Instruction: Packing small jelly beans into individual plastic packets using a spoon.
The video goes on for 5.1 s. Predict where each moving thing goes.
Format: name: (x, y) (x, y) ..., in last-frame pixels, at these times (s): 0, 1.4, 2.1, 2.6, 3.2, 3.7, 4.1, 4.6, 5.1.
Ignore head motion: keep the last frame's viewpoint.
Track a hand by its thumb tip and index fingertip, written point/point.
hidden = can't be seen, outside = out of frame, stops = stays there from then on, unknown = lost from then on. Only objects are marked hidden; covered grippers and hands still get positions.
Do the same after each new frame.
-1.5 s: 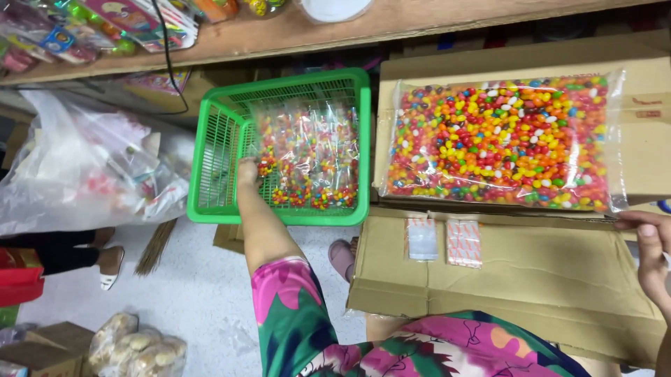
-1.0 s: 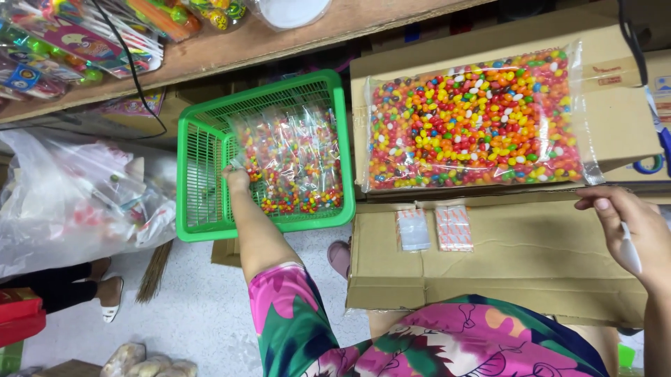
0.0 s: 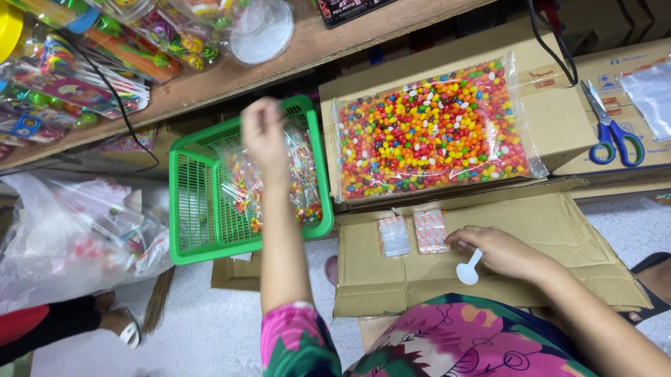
white plastic spoon: (471, 266) (484, 265) (468, 197) (338, 66) (401, 233) (473, 283) (461, 260) (369, 78) (344, 114)
small clear plastic packet: hidden (394, 232) (397, 250) (347, 278) (352, 232) (431, 241) (410, 220) (389, 241) (391, 242)
left hand: (270, 105)/(271, 103) (414, 254)/(413, 248) (406, 256)/(401, 244) (338, 281)/(327, 267) (342, 232)/(335, 236) (442, 240)/(443, 243) (417, 229)/(413, 226) (389, 249)/(386, 250) (391, 247)/(389, 248)
right hand: (461, 243)/(447, 242) (491, 252)/(462, 249) (447, 175)/(427, 155) (358, 34)/outside (356, 203)/(346, 195) (434, 235)/(454, 238) (424, 220)/(420, 209) (378, 43)/(373, 4) (349, 73)/(334, 52)

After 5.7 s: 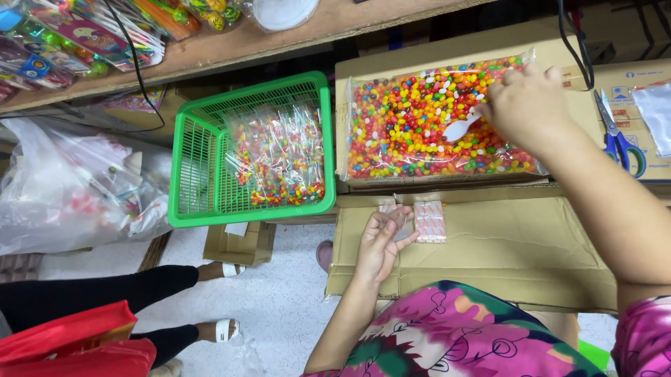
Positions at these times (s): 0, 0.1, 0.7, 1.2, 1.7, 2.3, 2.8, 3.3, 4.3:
white plastic spoon: (462, 126) (454, 129) (462, 110) (467, 123) (470, 125) (482, 121) (453, 113) (437, 117) (432, 122)
small clear plastic packet: (396, 220) (399, 222) (393, 220) (402, 217) (404, 217) (410, 217) (411, 215) stops
left hand: (394, 221)/(390, 223) (396, 222)/(393, 223) (389, 222)/(387, 222) (402, 221)/(398, 221) (404, 221)/(400, 220) (408, 221)/(406, 221) (409, 218)/(407, 217) stops
right hand: (482, 106)/(497, 101) (473, 110)/(487, 107) (493, 103)/(504, 107) (495, 116)/(509, 122) (498, 116)/(510, 122) (515, 114)/(528, 118) (480, 108)/(489, 107) (460, 107)/(470, 111) (459, 112)/(465, 120)

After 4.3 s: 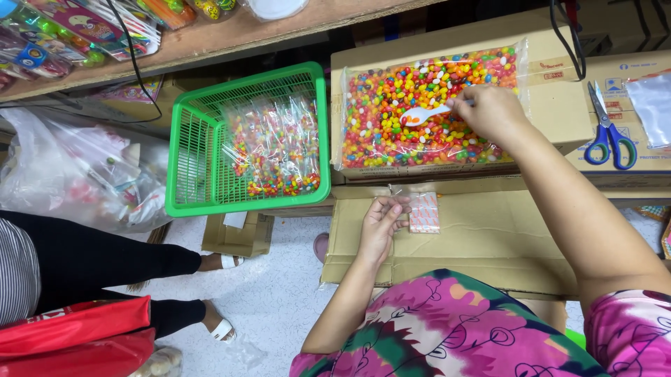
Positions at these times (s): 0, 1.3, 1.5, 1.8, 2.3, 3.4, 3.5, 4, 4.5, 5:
white plastic spoon: (426, 113) (439, 117) (439, 138) (437, 161) (437, 161) (419, 119) (426, 117) (420, 123) (439, 118) (452, 116)
small clear plastic packet: (401, 202) (403, 194) (402, 189) (402, 188) (404, 189) (395, 190) (395, 190) (401, 190) stops
left hand: (399, 206)/(397, 205) (401, 199)/(397, 199) (398, 193)/(395, 193) (400, 192)/(397, 190) (399, 194)/(398, 191) (407, 197)/(407, 180) (408, 197)/(408, 182) (413, 197)/(414, 183) stops
right hand: (452, 102)/(459, 110) (465, 102)/(478, 110) (466, 120)/(477, 123) (462, 140)/(473, 139) (464, 143)/(473, 141) (443, 105)/(449, 109) (448, 106)/(458, 106) (438, 114)/(448, 112) (463, 105)/(471, 104) (474, 103)/(482, 100)

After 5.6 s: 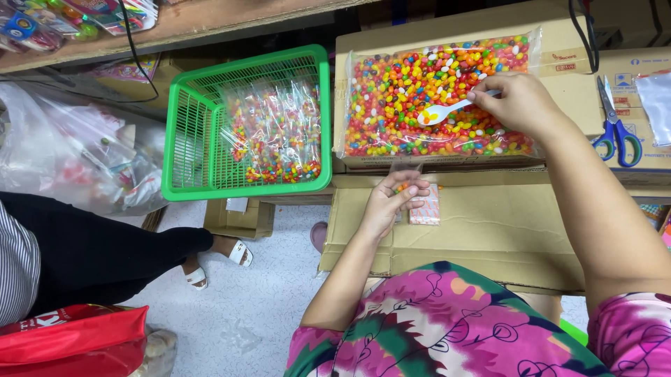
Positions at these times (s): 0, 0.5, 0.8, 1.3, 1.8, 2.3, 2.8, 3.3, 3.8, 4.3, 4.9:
white plastic spoon: (445, 111) (433, 150) (446, 92) (425, 90) (451, 94) (444, 124) (451, 123) (462, 205) (448, 193) (501, 175) (480, 192)
small clear plastic packet: (404, 180) (411, 181) (407, 179) (404, 179) (404, 173) (405, 170) (407, 170) (437, 205) (371, 170) (220, 159) (234, 152)
left hand: (415, 190)/(417, 175) (422, 189)/(425, 175) (419, 188)/(422, 173) (415, 188)/(417, 175) (416, 183)/(419, 168) (417, 180)/(420, 165) (416, 179)/(424, 163) (446, 221)/(449, 209) (370, 168)/(370, 162) (212, 153)/(212, 154) (236, 150)/(234, 154)
right hand: (468, 96)/(477, 99) (454, 138)/(464, 130) (463, 77)/(488, 78) (436, 79)/(443, 82) (476, 81)/(489, 84) (471, 109)/(483, 110) (488, 118)/(489, 120) (454, 202)/(456, 196) (448, 194)/(442, 183) (496, 181)/(489, 180) (480, 199)/(472, 201)

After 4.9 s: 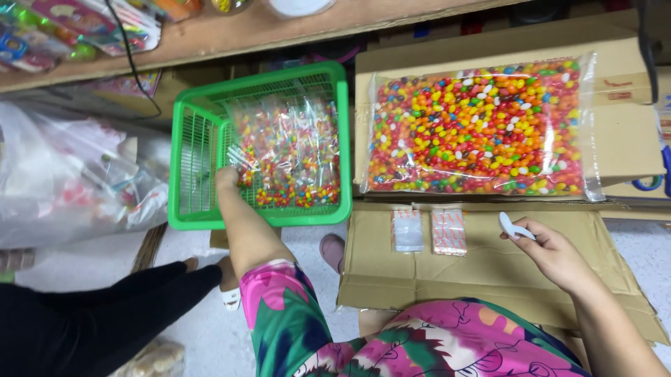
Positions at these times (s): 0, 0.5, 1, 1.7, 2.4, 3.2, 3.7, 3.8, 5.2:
white plastic spoon: (514, 227) (490, 235) (477, 244) (558, 245) (590, 246) (558, 276) (509, 254) (522, 266) (504, 224)
small clear plastic packet: hidden hidden hidden hidden hidden (409, 232) (463, 275) (476, 277) (449, 246)
left hand: (244, 168)/(242, 172) (239, 163)/(239, 158) (236, 155)/(230, 152) (466, 22)/outside (438, 37)/outside (402, 253)/(405, 241) (453, 271)/(450, 266) (471, 278)/(466, 272) (446, 250)/(443, 248)
right hand: (513, 235)/(504, 236) (500, 241)/(492, 240) (490, 248)/(482, 248) (524, 241)/(502, 258) (553, 244)/(531, 259) (524, 271)/(507, 285) (491, 272)/(479, 254) (490, 271)/(481, 264) (529, 242)/(528, 222)

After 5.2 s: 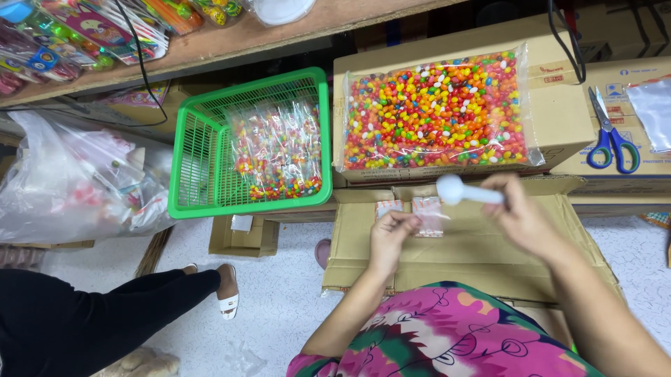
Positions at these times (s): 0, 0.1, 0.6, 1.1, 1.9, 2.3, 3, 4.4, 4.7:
white plastic spoon: (467, 193) (470, 152) (431, 111) (451, 105) (450, 117) (452, 121) (450, 116) (431, 111) (453, 112)
small clear plastic packet: (419, 217) (404, 205) (398, 197) (390, 128) (397, 138) (402, 139) (405, 142) (366, 155) (375, 153)
left hand: (416, 221)/(414, 219) (398, 211)/(395, 211) (386, 204)/(386, 206) (381, 136)/(380, 139) (385, 147)/(385, 147) (390, 148)/(391, 149) (394, 149)/(395, 151) (344, 148)/(355, 135) (357, 147)/(367, 136)
right hand: (489, 206)/(487, 188) (515, 154)/(513, 158) (454, 105)/(458, 105) (487, 93)/(491, 104) (493, 102)/(493, 107) (496, 107)/(494, 109) (494, 101)/(494, 106) (452, 106)/(449, 104) (482, 105)/(479, 103)

